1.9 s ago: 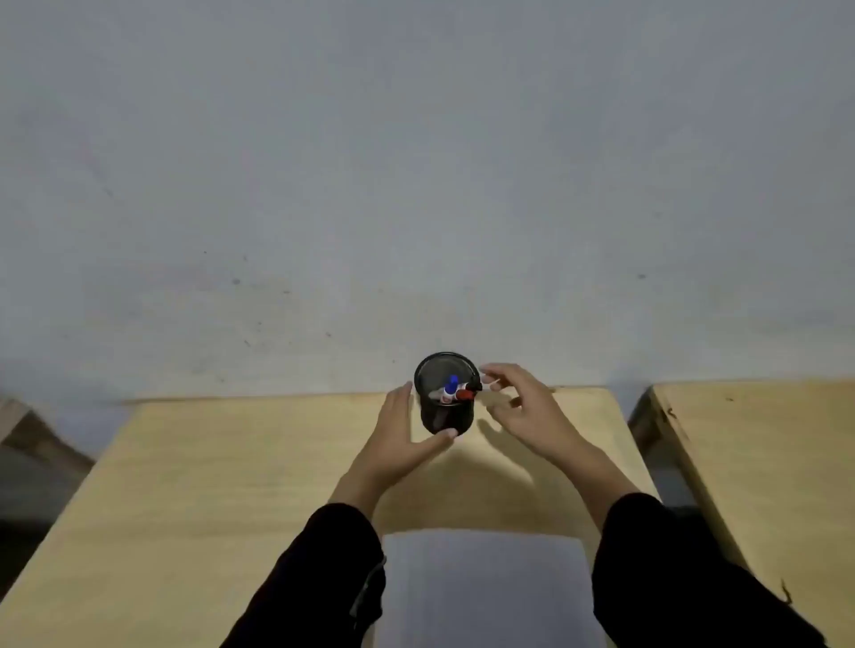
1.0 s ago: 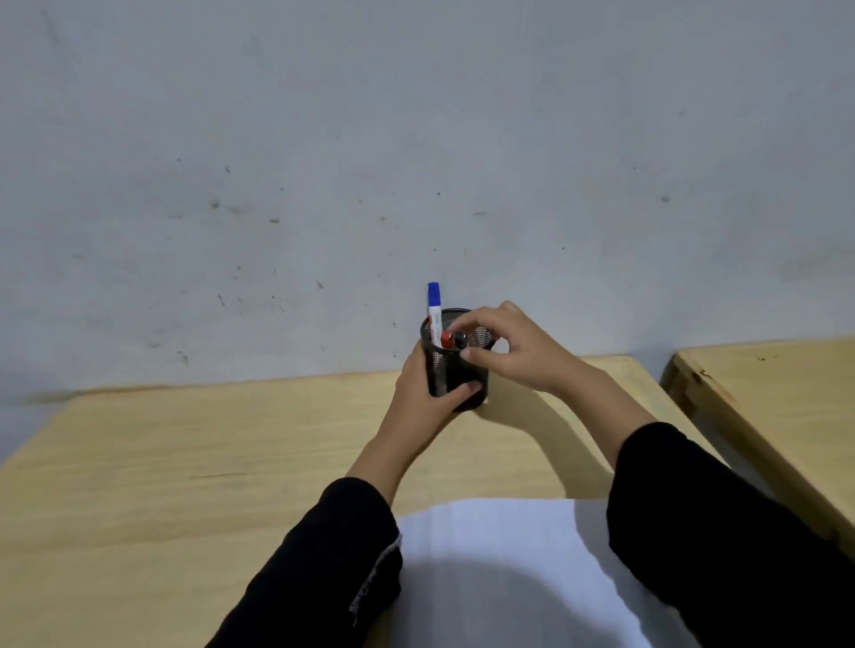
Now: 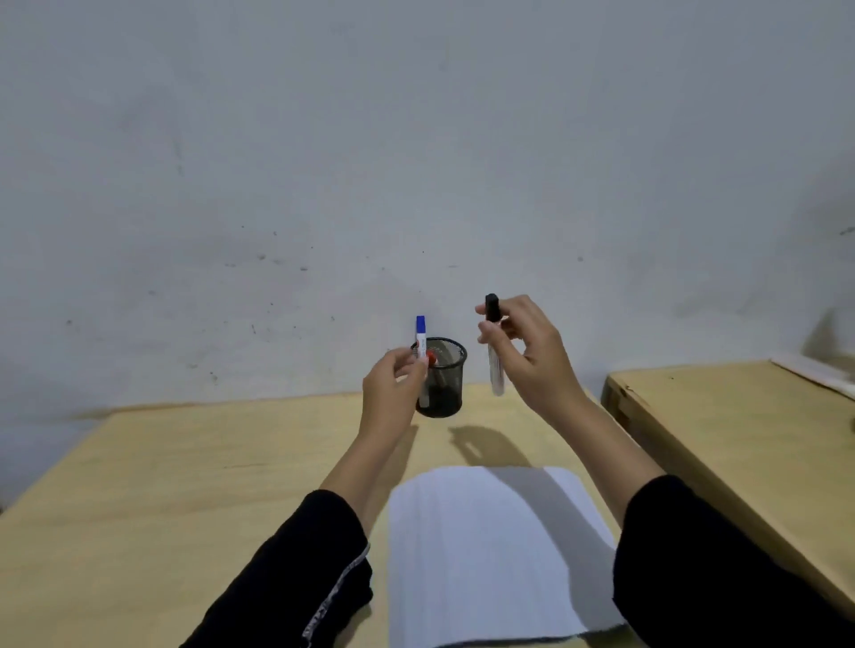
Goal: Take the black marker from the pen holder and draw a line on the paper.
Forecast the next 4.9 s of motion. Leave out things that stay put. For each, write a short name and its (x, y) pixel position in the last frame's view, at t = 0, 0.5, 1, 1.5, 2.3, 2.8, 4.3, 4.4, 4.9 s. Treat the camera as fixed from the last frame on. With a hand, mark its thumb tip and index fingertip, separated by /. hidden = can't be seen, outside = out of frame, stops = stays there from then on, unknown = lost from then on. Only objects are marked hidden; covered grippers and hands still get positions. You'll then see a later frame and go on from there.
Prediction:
black marker: (496, 347) (472, 412) (496, 388) (504, 389) (488, 392) (449, 421) (460, 445) stops
black marker cap: (493, 307) (459, 412) (425, 393) (440, 399) (366, 455) (359, 468) (359, 468) (359, 468) (365, 454)
left hand: (426, 357)/(421, 353) (458, 406)/(459, 406) (423, 391)/(423, 390) (433, 403)/(438, 392) (380, 463)/(371, 455) (412, 544)/(406, 512) (410, 559)/(407, 507) (397, 535)/(397, 505) (370, 454)/(374, 456)
right hand: (483, 318)/(474, 310) (457, 427)/(452, 413) (508, 391)/(507, 385) (472, 386)/(468, 386) (454, 395)/(452, 391) (405, 427)/(410, 431) (416, 444)/(425, 451) (425, 438)/(429, 438) (421, 438)/(428, 442)

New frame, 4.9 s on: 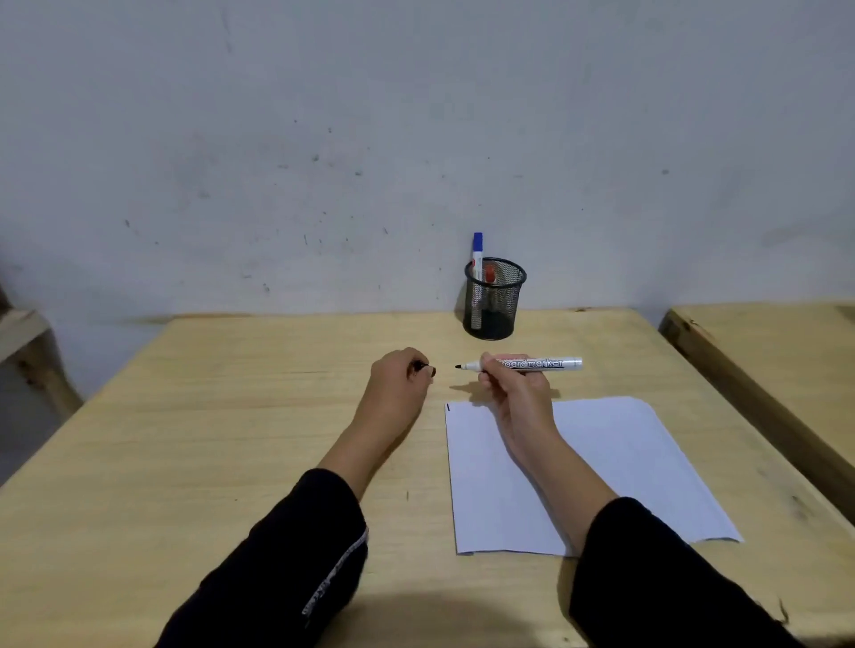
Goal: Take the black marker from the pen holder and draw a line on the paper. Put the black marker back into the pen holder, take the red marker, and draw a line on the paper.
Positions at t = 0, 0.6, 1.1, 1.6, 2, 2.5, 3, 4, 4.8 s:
black marker: (521, 363) (544, 337) (562, 323) (512, 263) (538, 250) (519, 257) (512, 277) (501, 274) (501, 274)
black marker cap: (423, 367) (475, 339) (494, 326) (478, 232) (555, 209) (531, 224) (520, 245) (504, 237) (504, 237)
red marker: (489, 286) (489, 286) (489, 286) (489, 286) (489, 286) (489, 286) (489, 286) (508, 261) (525, 325)
red marker cap: (489, 273) (489, 273) (489, 273) (489, 273) (489, 273) (489, 273) (489, 273) (515, 248) (518, 324)
left hand: (427, 368)/(431, 371) (469, 341)/(475, 336) (485, 326)/(491, 321) (470, 225)/(475, 211) (480, 263)/(475, 271) (510, 308)/(488, 270) (507, 310)/(486, 276) (508, 311)/(491, 291) (511, 314)/(515, 319)
right hand: (483, 354)/(490, 358) (498, 329)/(503, 330) (512, 314)/(518, 320) (537, 293)/(543, 279) (521, 266)/(529, 258) (512, 260)/(516, 257) (509, 265)/(516, 252) (504, 259)/(498, 252) (509, 334)/(514, 330)

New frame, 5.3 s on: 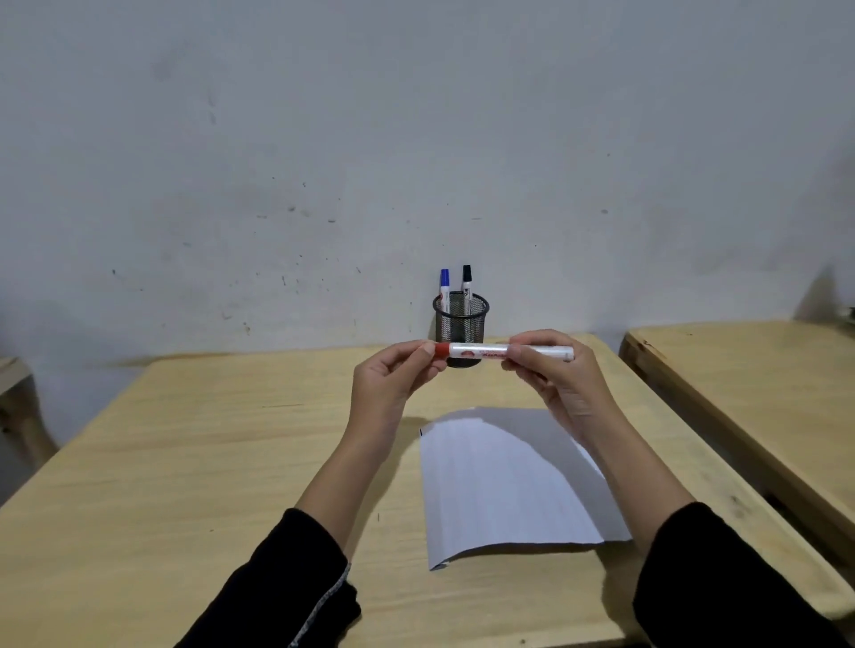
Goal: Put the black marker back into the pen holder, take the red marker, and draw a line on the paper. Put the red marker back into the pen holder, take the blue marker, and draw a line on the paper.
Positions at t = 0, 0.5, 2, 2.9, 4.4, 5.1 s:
red marker: (505, 351) (511, 345) (470, 391) (485, 390) (522, 354) (495, 327)
red marker cap: (440, 350) (437, 349) (384, 412) (384, 412) (449, 363) (432, 331)
left hand: (429, 350)/(439, 348) (424, 347)/(438, 355) (442, 480)/(437, 443) (444, 481)/(438, 445) (446, 360)/(451, 358) (432, 334)/(436, 328)
right hand: (506, 350)/(510, 344) (464, 347)/(466, 339) (430, 405)/(438, 406) (440, 398)/(446, 402) (475, 347)/(474, 356) (488, 321)/(490, 319)

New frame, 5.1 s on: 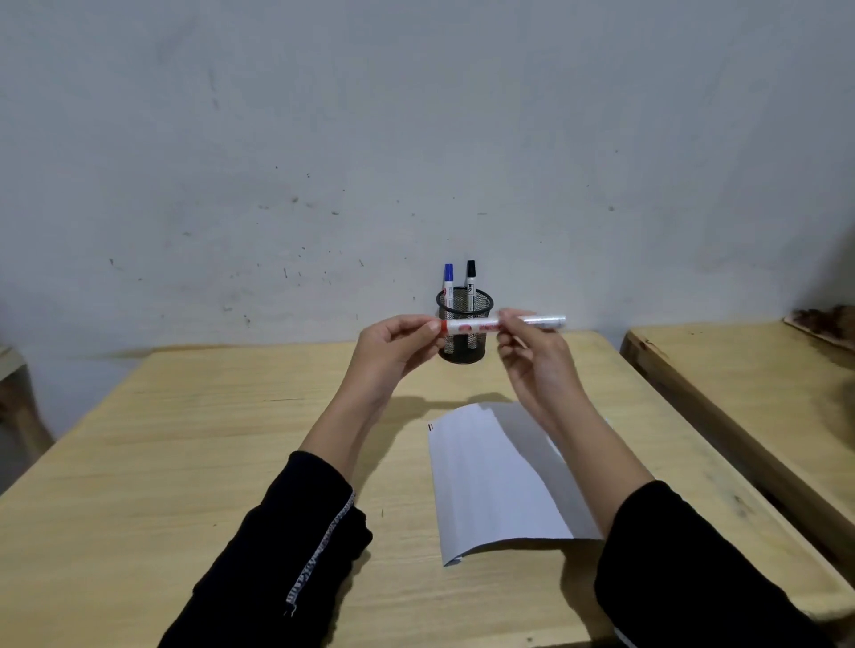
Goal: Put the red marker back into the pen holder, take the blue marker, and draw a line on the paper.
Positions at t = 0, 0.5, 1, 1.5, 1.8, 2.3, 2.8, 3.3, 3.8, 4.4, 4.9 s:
red marker: (501, 323) (475, 321) (490, 270) (466, 314) (465, 309) (464, 302) stops
red marker cap: (440, 327) (461, 255) (506, 226) (465, 278) (463, 272) stops
blue marker: (449, 305) (449, 305) (449, 305) (449, 305) (449, 305) (446, 302) (461, 276) (486, 315) (486, 356) (538, 355) (536, 355)
blue marker cap: (448, 271) (448, 271) (448, 271) (448, 271) (448, 271) (445, 272) (464, 239) (472, 295) (437, 343) (444, 352) (395, 407)
left hand: (439, 330)/(443, 324) (464, 261)/(463, 248) (471, 327)/(442, 304) (478, 327)/(457, 299) (477, 327)/(458, 301) (475, 324)/(456, 297) (481, 323)/(461, 312) (451, 289)/(462, 291) (443, 343)/(450, 343) (439, 340)/(446, 358) (402, 413)/(391, 417)
right hand: (495, 318)/(498, 316) (479, 340)/(478, 331) (478, 265)/(486, 256) (462, 299)/(461, 298) (464, 291)/(474, 279) (446, 293)/(450, 298) (459, 258)/(463, 259) (484, 321)/(480, 316) (504, 370)/(504, 361) (508, 350)/(513, 343) (504, 351)/(507, 350)

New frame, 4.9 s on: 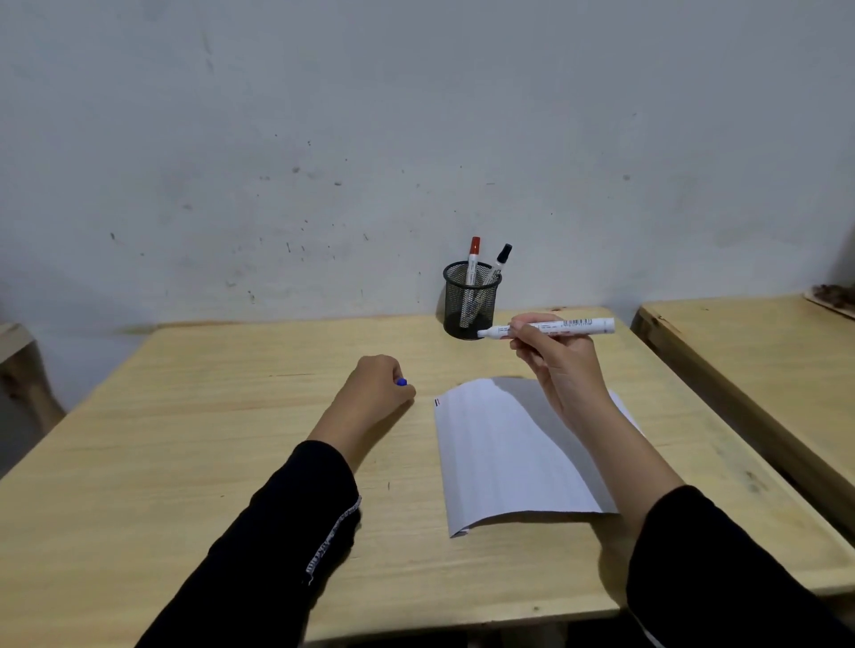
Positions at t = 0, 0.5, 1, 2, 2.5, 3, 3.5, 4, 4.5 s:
blue marker: (545, 329) (507, 327) (489, 362) (516, 362) (520, 364) (529, 329) (538, 332) (488, 324) (493, 276)
blue marker cap: (401, 382) (403, 388) (403, 388) (403, 388) (403, 378) (454, 333) (475, 341) (438, 302) (481, 222)
left hand: (407, 388)/(396, 393) (458, 444)/(453, 416) (460, 455)/(452, 417) (459, 450)/(451, 416) (414, 375)/(418, 385) (448, 330)/(449, 328) (469, 334)/(471, 332) (438, 292)/(436, 284) (483, 217)/(482, 217)
right hand: (512, 324)/(515, 323) (453, 339)/(470, 332) (453, 370)/(461, 373) (481, 354)/(483, 362) (484, 350)/(483, 359) (485, 316)/(484, 324) (485, 324)/(489, 327) (508, 334)/(517, 331) (488, 298)/(493, 290)

